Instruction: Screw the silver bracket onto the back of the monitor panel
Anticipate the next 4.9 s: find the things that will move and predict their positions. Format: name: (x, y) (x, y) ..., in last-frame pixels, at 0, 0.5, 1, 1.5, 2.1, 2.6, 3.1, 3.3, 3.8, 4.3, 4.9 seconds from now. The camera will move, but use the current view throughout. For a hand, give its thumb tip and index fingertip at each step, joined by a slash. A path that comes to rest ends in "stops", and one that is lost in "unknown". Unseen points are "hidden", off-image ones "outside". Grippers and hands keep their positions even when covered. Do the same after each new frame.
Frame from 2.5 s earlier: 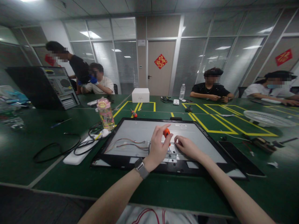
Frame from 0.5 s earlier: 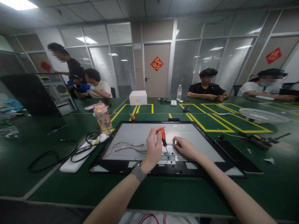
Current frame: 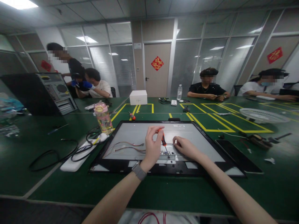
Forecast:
left hand: (160, 130)/(164, 129) (161, 131)/(166, 127) (164, 132)/(166, 128) (164, 132)/(167, 129) (163, 134)/(168, 131) (162, 135)/(168, 129) (161, 130)/(167, 128) (165, 131)/(170, 129) (171, 137)/(174, 133) (166, 134)/(171, 126) (167, 134)/(170, 129)

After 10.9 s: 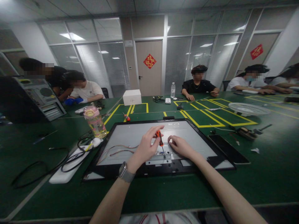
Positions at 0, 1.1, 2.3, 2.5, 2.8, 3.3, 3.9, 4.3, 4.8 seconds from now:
orange and black screwdriver: (161, 141) (161, 141) (158, 139) (150, 137) (141, 141) stops
left hand: (160, 138)/(165, 128) (161, 139)/(166, 128) (158, 135)/(159, 125) (149, 130)/(144, 120) (142, 135)/(136, 128) (144, 136)/(140, 130) (140, 134)/(144, 129) (141, 134)/(142, 129) (140, 134)/(144, 127)

